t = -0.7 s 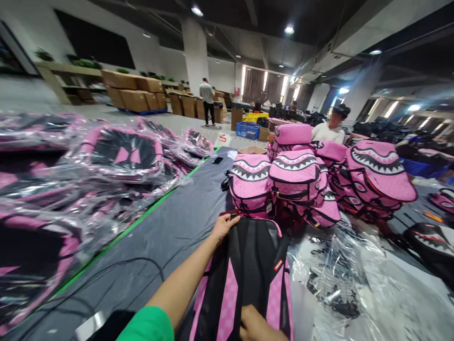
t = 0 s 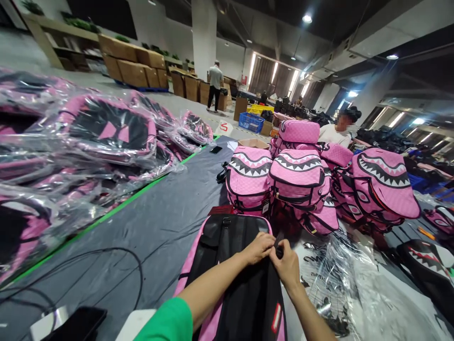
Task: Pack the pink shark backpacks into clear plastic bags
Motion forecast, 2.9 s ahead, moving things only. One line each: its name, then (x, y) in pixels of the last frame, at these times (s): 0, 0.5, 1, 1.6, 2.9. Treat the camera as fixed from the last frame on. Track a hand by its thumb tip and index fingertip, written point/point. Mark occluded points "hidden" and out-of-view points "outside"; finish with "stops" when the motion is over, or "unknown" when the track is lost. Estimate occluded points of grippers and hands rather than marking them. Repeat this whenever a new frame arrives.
pink shark backpack: (233, 279) (233, 289) (229, 296) (230, 278) (238, 247)
left hand: (272, 252)/(276, 252) (278, 250)/(276, 245) (263, 253)/(269, 255) (240, 289)/(240, 305) (239, 243)/(234, 233)
right hand: (271, 246)/(274, 246) (289, 275)/(292, 278) (264, 236)/(265, 229) (247, 234)/(252, 218) (243, 247)/(251, 237)

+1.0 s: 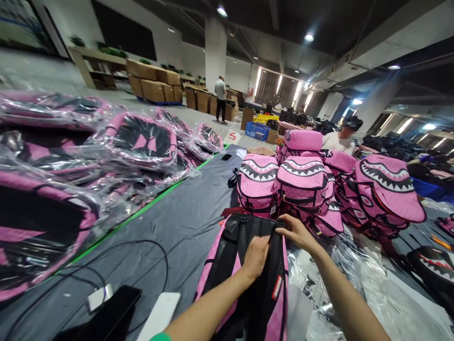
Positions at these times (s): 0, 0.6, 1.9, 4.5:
pink shark backpack: (245, 277) (243, 267) (248, 244) (248, 274)
left hand: (272, 244)/(277, 247) (253, 275)/(252, 288) (249, 240)/(244, 232) (238, 302)/(244, 295)
right hand: (273, 227)/(274, 223) (256, 231)/(261, 217) (253, 244)/(260, 235) unknown

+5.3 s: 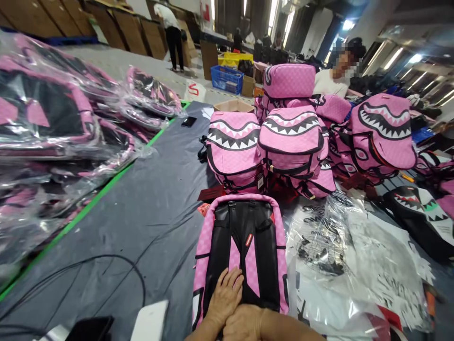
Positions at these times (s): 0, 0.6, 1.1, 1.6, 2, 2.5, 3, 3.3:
pink shark backpack: (241, 260) (246, 260) (238, 288) (238, 277) (234, 274) (238, 257) (240, 271) (242, 285)
clear plastic bag: hidden hidden hidden (318, 244) (318, 244) (316, 249) (314, 238) (305, 252)
left hand: (239, 282)/(246, 276) (226, 322)/(222, 313) outside/(197, 337) (236, 268)/(241, 249) (235, 271)/(241, 252) (241, 297)/(250, 280) unknown

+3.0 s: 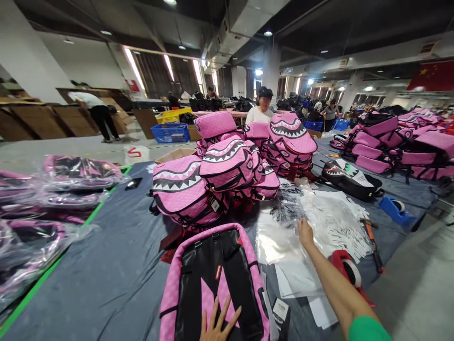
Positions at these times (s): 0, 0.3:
clear plastic bag: (282, 230) (270, 243)
right hand: (295, 223)/(292, 227) (275, 224)/(276, 229)

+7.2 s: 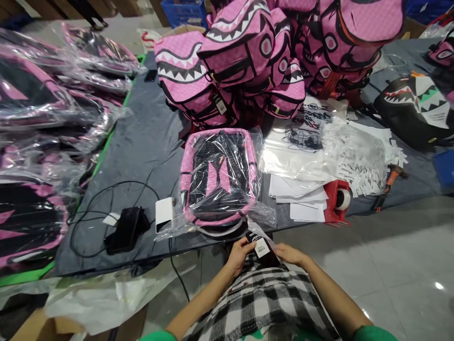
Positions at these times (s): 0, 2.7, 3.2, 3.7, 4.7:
clear plastic bag: (219, 188) (221, 193) (222, 178) (226, 196) (227, 205)
left hand: (257, 243)/(257, 243) (255, 224)/(264, 218) unknown

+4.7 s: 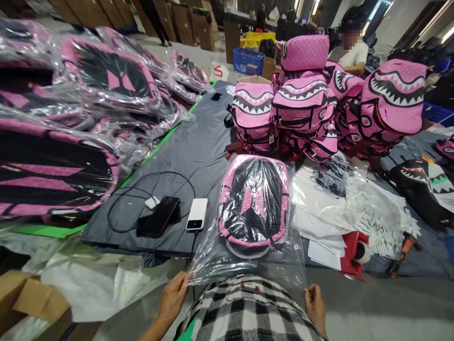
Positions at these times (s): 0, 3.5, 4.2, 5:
clear plastic bag: (252, 223) (261, 220) (253, 218) (254, 214)
right hand: (305, 286)/(308, 289) (301, 253)/(299, 258) (306, 279)/(303, 267) (308, 246)/(302, 248)

